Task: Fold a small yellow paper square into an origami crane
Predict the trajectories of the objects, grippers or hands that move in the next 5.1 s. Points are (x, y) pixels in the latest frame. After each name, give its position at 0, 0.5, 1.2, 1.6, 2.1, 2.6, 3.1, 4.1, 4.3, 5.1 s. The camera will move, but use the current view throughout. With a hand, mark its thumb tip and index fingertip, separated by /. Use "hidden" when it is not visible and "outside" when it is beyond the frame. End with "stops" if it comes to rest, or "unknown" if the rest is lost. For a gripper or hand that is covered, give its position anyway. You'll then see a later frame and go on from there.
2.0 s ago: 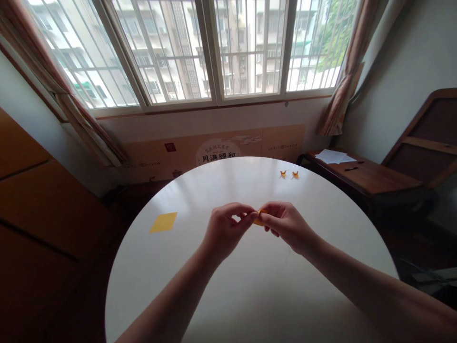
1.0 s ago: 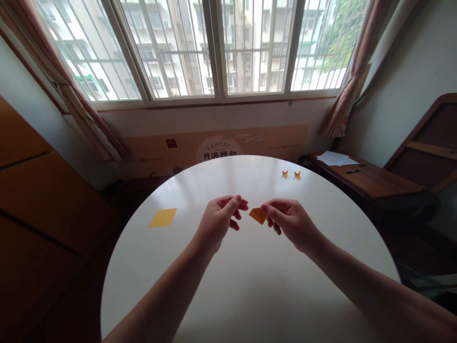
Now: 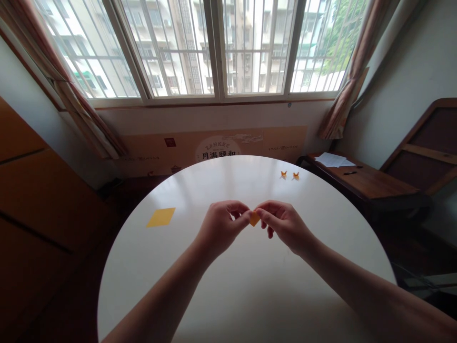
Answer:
partly folded yellow origami paper: (254, 218) (258, 225) (253, 231) (253, 229) (253, 231) (254, 229) (254, 230) (253, 229) (251, 224) (252, 221)
left hand: (251, 213)/(253, 220) (255, 219)/(254, 225) (253, 225)/(250, 230) (251, 225)/(247, 231) (248, 225)/(246, 228) (249, 225)/(247, 228) (250, 227)/(248, 229) (247, 221)/(244, 225) (247, 216)/(240, 222) (247, 214)/(238, 224)
right hand: (256, 212)/(253, 217) (254, 219)/(258, 225) (256, 229)/(256, 229) (256, 229)/(255, 228) (256, 228)/(257, 228) (260, 229)/(259, 228) (259, 229)/(258, 229) (258, 227)/(257, 227) (258, 224)/(256, 224) (256, 220)/(256, 219)

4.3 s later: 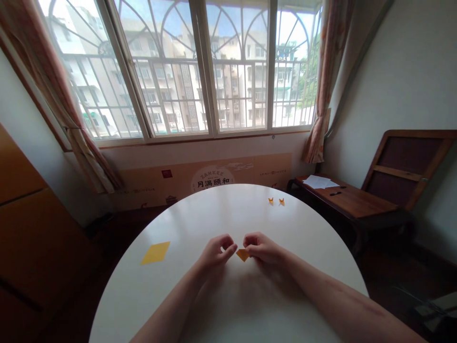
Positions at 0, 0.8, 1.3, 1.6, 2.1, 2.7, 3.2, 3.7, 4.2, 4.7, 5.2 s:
partly folded yellow origami paper: (243, 254) (243, 251) (243, 252) (244, 253) (246, 248) (245, 248) (242, 250) (243, 243) (247, 236) (244, 243) (240, 244)
left hand: (238, 246)/(233, 253) (238, 245)/(231, 255) (238, 245)/(231, 256) (238, 247)/(232, 256) (238, 243)/(233, 256) (238, 243)/(235, 255) (238, 244)/(235, 253) (239, 241)/(235, 253) (237, 239)/(234, 255) (239, 240)/(240, 237) (240, 240)/(239, 246)
right hand: (248, 254)/(247, 253) (247, 250)/(247, 249) (247, 251)/(247, 249) (247, 252)/(247, 250) (249, 246)/(250, 244) (249, 247)/(250, 244) (246, 249)/(246, 248) (248, 243)/(248, 242) (250, 235)/(253, 239) (248, 241)/(250, 242) (243, 242)/(244, 247)

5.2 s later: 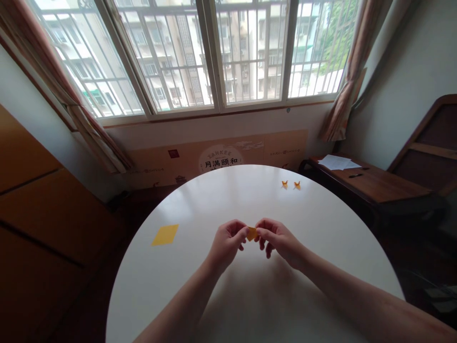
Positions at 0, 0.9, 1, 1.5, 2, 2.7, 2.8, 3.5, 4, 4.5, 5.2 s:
left hand: (251, 229)/(249, 235) (255, 236)/(252, 243) (253, 235)/(252, 242) (253, 233)/(251, 243) (248, 228)/(246, 237) (253, 233)/(252, 237) (252, 232)/(252, 239) (247, 236)/(248, 231) (242, 233)/(252, 233) (247, 235)/(256, 231) (248, 236)/(253, 237)

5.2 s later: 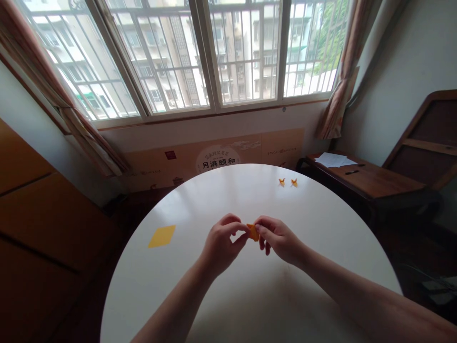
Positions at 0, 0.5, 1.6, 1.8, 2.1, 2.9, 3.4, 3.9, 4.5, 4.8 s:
left hand: (245, 234)/(250, 235) (250, 234)/(254, 236) (248, 233)/(252, 233) (248, 233)/(253, 231) (248, 234)/(254, 231) (249, 232)/(254, 229) (249, 229)/(253, 225) (252, 236)/(255, 225) (256, 237)/(260, 229) (245, 235)/(255, 229)
right hand: (255, 227)/(253, 236) (253, 228)/(249, 233) (251, 230)/(245, 232) (251, 230)/(245, 231) (253, 231)/(247, 231) (255, 225)/(252, 228) (255, 231)/(252, 227) (254, 229)/(252, 227) (252, 234)/(257, 231) (250, 237)/(256, 234)

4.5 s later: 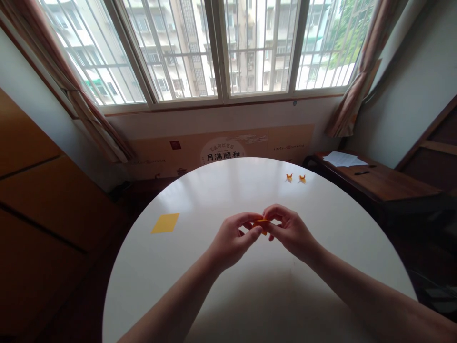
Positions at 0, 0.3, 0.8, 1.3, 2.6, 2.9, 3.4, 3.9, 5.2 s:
left hand: (263, 229)/(266, 221) (251, 227)/(261, 221) (250, 223)/(259, 217) (258, 224)/(260, 222) (259, 223)/(258, 223) (260, 221)/(259, 225) (265, 226)/(261, 226) (262, 222)/(262, 222) (255, 221)/(256, 215)
right hand: (258, 225)/(264, 223) (256, 228)/(262, 226) (256, 226)/(258, 223) (261, 221)/(263, 220) (264, 216)/(264, 220) (263, 218)/(264, 223) (264, 217)/(264, 224) (260, 222)/(264, 226) (257, 226)/(261, 214)

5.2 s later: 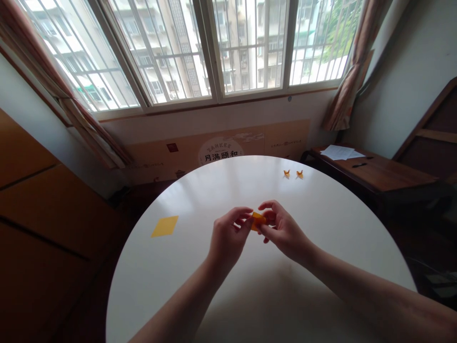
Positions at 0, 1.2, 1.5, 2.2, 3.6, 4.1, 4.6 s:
left hand: (252, 219)/(254, 214) (247, 224)/(255, 219) (252, 222)/(258, 217) (252, 218)/(252, 217) (244, 214)/(246, 211) (246, 214)/(248, 205) (254, 221)/(256, 216)
right hand: (255, 224)/(258, 212) (254, 226)/(256, 223) (256, 224)/(258, 222) (259, 225)/(260, 220) (258, 220)/(259, 210) (261, 217)/(260, 208) (263, 220)/(258, 212)

